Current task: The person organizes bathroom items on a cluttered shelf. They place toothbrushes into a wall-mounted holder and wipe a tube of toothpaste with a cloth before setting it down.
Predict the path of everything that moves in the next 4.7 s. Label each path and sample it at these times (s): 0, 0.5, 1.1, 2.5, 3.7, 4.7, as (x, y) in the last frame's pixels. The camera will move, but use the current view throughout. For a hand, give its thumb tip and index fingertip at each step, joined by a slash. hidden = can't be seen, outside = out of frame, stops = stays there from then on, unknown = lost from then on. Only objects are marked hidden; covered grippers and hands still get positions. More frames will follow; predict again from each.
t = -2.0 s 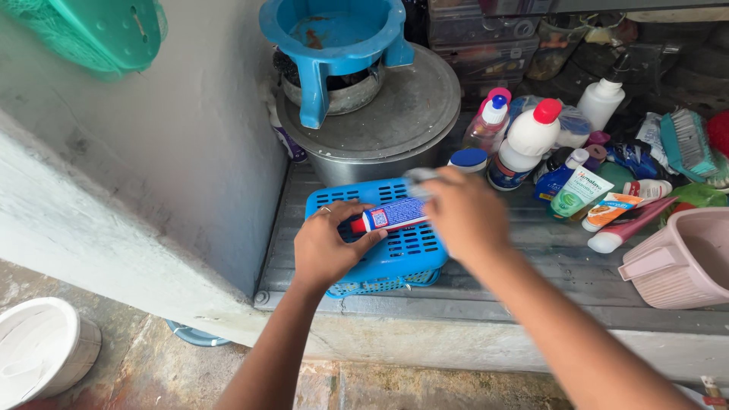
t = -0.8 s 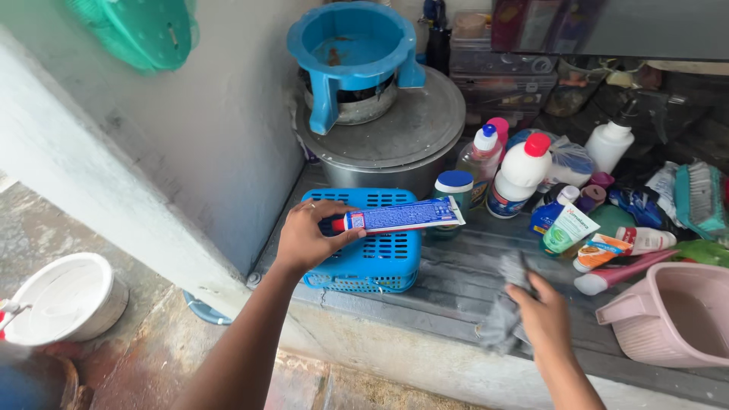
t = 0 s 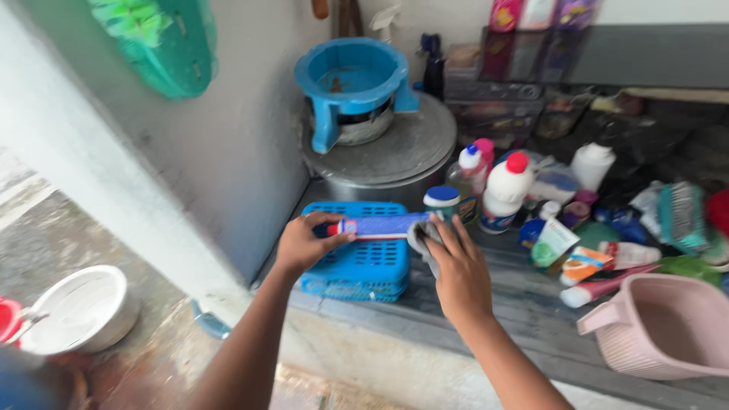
grey cloth: (424, 243) (469, 268) (377, 228) (400, 210) (373, 225) (413, 212)
left hand: (353, 238)/(340, 221) (342, 221)/(339, 221) (353, 237)/(346, 222) (350, 237)/(344, 225) (345, 234)/(343, 217) (344, 236)/(338, 219)
right hand: (439, 260)/(425, 237) (512, 237)/(488, 233) (402, 256)/(379, 236) (401, 238)/(397, 209) (388, 252)/(373, 226) (415, 237)/(407, 222)

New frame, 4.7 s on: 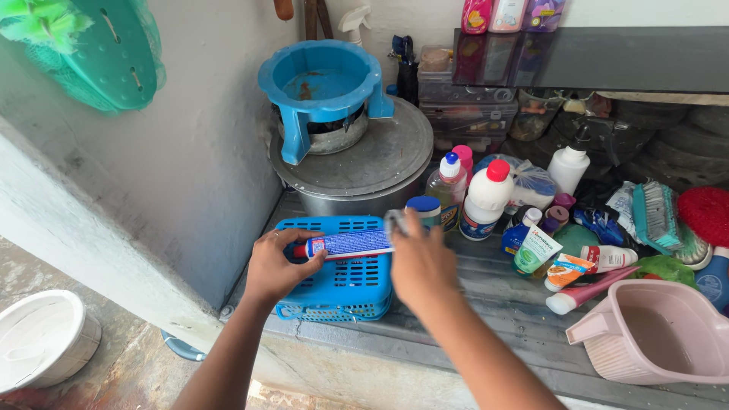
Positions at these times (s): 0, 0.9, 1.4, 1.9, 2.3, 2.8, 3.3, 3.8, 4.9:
grey cloth: (398, 224) (379, 238) (387, 266) (342, 229) (338, 240) (348, 239) (382, 262) (396, 232) (361, 251)
left hand: (325, 254)/(318, 236) (325, 254)/(317, 238) (326, 257)/(319, 241) (323, 257)/(316, 240) (323, 257)/(317, 239) (321, 258)/(313, 242) (322, 257)/(317, 241) (308, 240)/(309, 236) (313, 237)/(311, 237)
right hand: (401, 251)/(392, 235) (392, 258)/(379, 226) (383, 256)/(376, 238) (350, 246)/(345, 232) (353, 272)/(340, 233) (359, 272)/(345, 237) (387, 252)/(377, 228) (404, 262)/(390, 230) (371, 286)/(355, 247)

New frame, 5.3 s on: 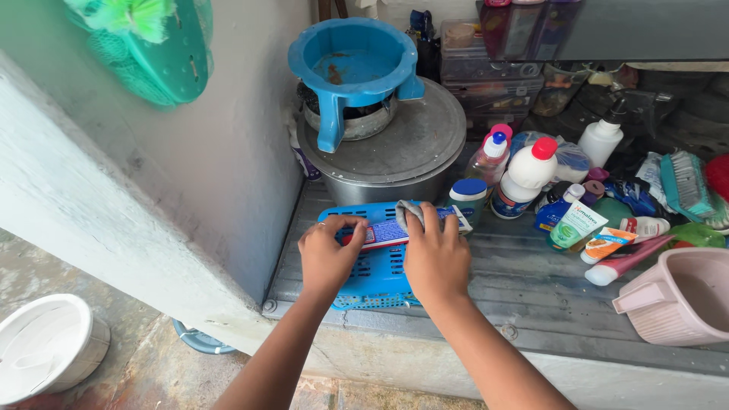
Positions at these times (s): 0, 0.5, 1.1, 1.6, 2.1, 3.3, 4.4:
grey cloth: (409, 215) (406, 208) (420, 211) (391, 223) (440, 240) (427, 251) (434, 251)
left hand: (365, 223)/(361, 223) (385, 211)/(386, 206) (381, 213)/(380, 214) (376, 213)/(382, 209) stops
right hand: (415, 238)/(413, 214) (413, 220)/(410, 204) (421, 241)/(419, 214) (408, 254)/(399, 222) (430, 239)/(429, 207) (421, 241)/(404, 216) (430, 237)/(425, 225)

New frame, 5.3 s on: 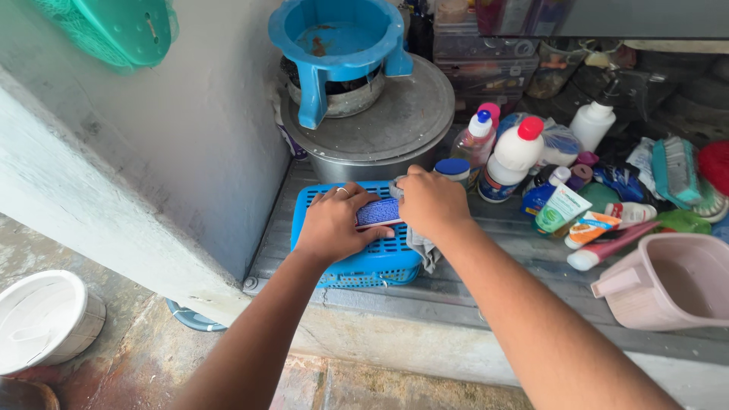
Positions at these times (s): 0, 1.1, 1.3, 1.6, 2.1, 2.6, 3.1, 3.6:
blue and red toothpaste tube: (393, 211) (639, 83) (718, 32) outside outside (704, 23) (505, 156) (390, 213)
grey cloth: (417, 231) (660, 116) outside outside outside (727, 74) (561, 212) (424, 234)
left hand: (393, 235)/(375, 198) (662, 117)/(633, 71) outside/(705, 10) outside outside outside (494, 122)/(478, 127) (357, 186)/(361, 203)
right hand: (404, 200)/(400, 191) (690, 52)/(676, 39) outside outside outside outside (533, 196)/(548, 139) (414, 223)/(409, 193)

